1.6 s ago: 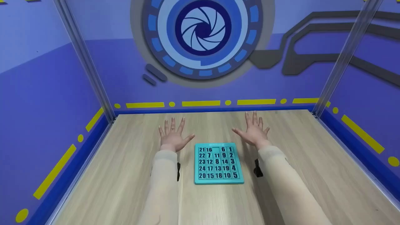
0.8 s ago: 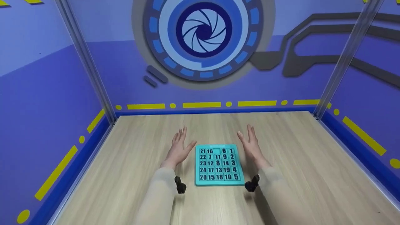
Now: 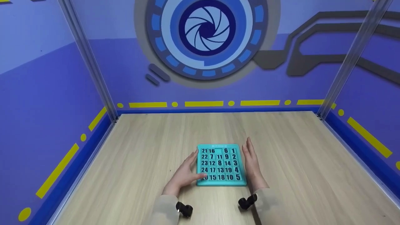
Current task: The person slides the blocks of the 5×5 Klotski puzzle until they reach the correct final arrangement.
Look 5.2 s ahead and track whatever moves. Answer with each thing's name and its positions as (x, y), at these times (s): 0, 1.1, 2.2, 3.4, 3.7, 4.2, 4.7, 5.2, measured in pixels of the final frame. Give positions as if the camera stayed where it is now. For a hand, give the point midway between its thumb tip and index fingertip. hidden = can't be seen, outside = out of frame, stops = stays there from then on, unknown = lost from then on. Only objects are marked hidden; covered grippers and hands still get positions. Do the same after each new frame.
left hand: (205, 163) (206, 176) stops
right hand: (249, 143) (247, 146) (225, 158) (215, 166) (214, 165) unknown

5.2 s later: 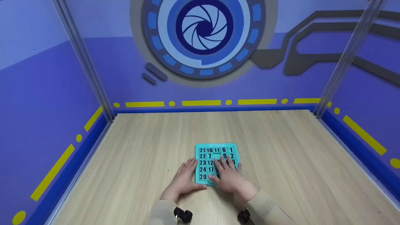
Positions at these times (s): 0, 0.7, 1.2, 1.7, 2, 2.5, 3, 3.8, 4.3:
right hand: (214, 169) (212, 170) (212, 167) (213, 165) (214, 168) (213, 181) (213, 181) (213, 175) (214, 180)

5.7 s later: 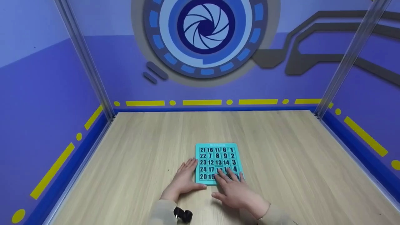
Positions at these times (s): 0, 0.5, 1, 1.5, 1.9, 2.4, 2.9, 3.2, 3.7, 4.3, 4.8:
number 15 tile: (211, 177) (211, 177) (211, 177) (211, 177) (216, 177) (219, 177) stops

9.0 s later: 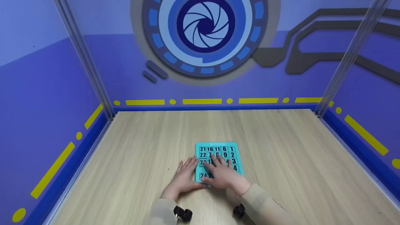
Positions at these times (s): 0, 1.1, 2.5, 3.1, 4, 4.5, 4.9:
right hand: (205, 171) (205, 178) (205, 168) (205, 170) (204, 159) unknown

